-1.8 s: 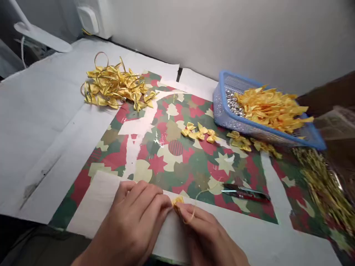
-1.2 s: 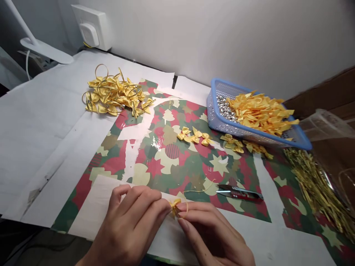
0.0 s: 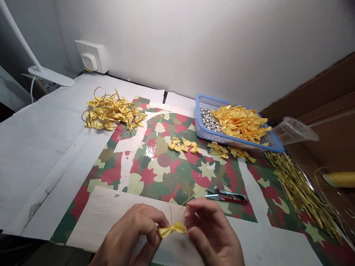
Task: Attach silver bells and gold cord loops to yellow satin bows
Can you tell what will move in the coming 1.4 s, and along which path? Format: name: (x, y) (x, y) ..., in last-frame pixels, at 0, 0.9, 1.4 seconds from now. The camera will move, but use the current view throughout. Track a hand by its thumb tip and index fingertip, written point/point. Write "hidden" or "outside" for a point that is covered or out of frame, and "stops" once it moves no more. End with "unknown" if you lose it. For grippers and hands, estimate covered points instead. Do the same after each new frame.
yellow satin bow: (172, 229) (173, 234) (174, 236)
needle with gold thread: (171, 216) (185, 200) (221, 153)
right hand: (193, 220)/(189, 207) (191, 183)/(190, 190) (232, 142)/(227, 143)

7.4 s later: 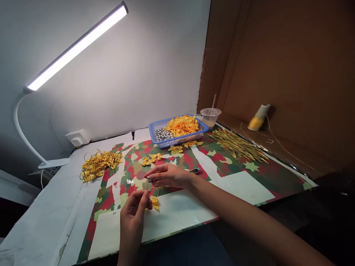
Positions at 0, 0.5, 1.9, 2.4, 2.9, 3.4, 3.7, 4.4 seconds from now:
right hand: (151, 178)/(146, 177) (151, 179)/(147, 178) (160, 138)/(160, 137) (157, 137)/(157, 137) (143, 175)/(144, 175) (145, 178)/(144, 177) (146, 178)/(145, 177) (145, 184)/(144, 184)

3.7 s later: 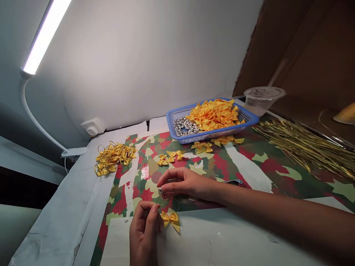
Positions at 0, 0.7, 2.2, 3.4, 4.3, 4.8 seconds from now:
yellow satin bow: (171, 220) (171, 219) (186, 238) (204, 238) (178, 208) (183, 207)
needle with gold thread: (160, 203) (157, 201) (190, 163) (223, 175) (175, 194) (173, 196)
small silver bell: (161, 191) (157, 199) (201, 244) (212, 246) (186, 210) (189, 214)
left hand: (156, 202)/(156, 211) (157, 202)/(158, 208) (175, 251)/(185, 257) (190, 239)/(197, 246) (182, 217)/(174, 222) (177, 204)/(180, 209)
right hand: (161, 191)/(161, 186) (161, 202)/(159, 198) (191, 159)/(197, 157) (224, 154)/(221, 151) (177, 194)/(177, 192) (179, 195)/(176, 193)

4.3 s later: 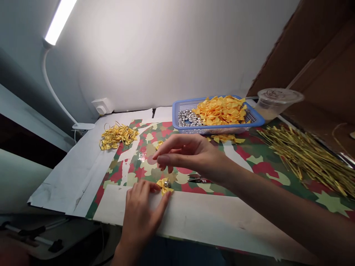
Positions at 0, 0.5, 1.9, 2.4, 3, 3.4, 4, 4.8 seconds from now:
yellow satin bow: (164, 185) (168, 185) (170, 178) stops
needle with gold thread: (156, 162) (154, 164) (170, 183) (170, 182) (170, 183) (170, 182) (170, 182) hidden
small silver bell: (168, 184) (169, 187) (172, 189) stops
left hand: (165, 192)/(158, 195) (163, 182)/(165, 186) (166, 180)/(167, 183) stops
right hand: (158, 162)/(157, 160) (160, 164)/(157, 163) (175, 181)/(173, 188) (175, 181)/(174, 189) (175, 182)/(176, 191) stops

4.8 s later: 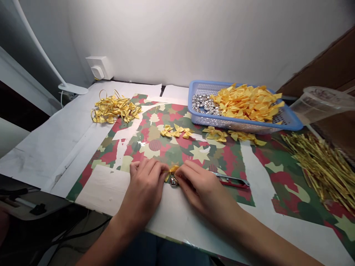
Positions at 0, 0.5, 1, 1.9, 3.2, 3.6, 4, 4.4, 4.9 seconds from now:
yellow satin bow: (172, 171) (173, 172) (174, 175) (185, 184) (185, 178) (185, 180) (187, 178) (186, 176) (184, 176)
needle with gold thread: hidden hidden hidden (178, 176) (180, 170) (183, 170) (190, 156) (189, 158) (186, 160)
small silver bell: (174, 181) (173, 182) (174, 186) (178, 187) stops
left hand: (165, 170)/(169, 175) (166, 173)/(168, 178) (166, 177)/(169, 182) (170, 179)/(178, 182) (172, 171)/(178, 176) (175, 172)/(179, 178) (176, 173)/(180, 178) (174, 171)/(178, 175) (175, 172)/(177, 176)
right hand: (181, 174)/(178, 187) (181, 175)/(178, 187) (182, 180)/(180, 190) (179, 175)/(181, 180) (185, 171)/(180, 169) (186, 167)/(184, 167) (193, 154)/(190, 156) (195, 159)/(190, 153) (195, 160)/(191, 150)

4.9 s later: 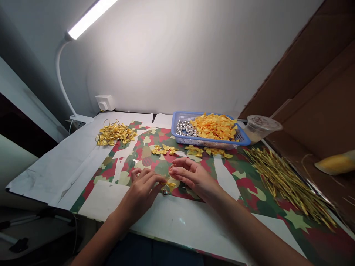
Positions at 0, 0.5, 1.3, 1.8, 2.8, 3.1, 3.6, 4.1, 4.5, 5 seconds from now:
yellow satin bow: (170, 184) (169, 184) (167, 182) (165, 180) (162, 179) (165, 179) (163, 178) (164, 179) (163, 185) (165, 186)
small silver bell: (165, 192) (165, 191) (165, 192) (163, 188) (163, 196) (163, 193) (163, 189) (163, 184) (172, 209) (169, 200)
left hand: (163, 181)/(165, 185) (162, 181)/(165, 185) (159, 180)/(162, 183) (156, 181)/(160, 185) (154, 179)/(157, 183) (157, 180)/(159, 183) (155, 178)/(157, 181) (154, 177)/(158, 179) (155, 181)/(158, 183) (157, 183)/(160, 183)
right hand: (174, 169)/(175, 164) (179, 166)/(180, 164) (178, 174)/(177, 178) (167, 186)/(164, 187) (168, 199)/(166, 207) (167, 190)/(174, 203) (167, 193)/(172, 207) (176, 176)/(169, 171) (171, 189)/(162, 187) (178, 172)/(173, 174)

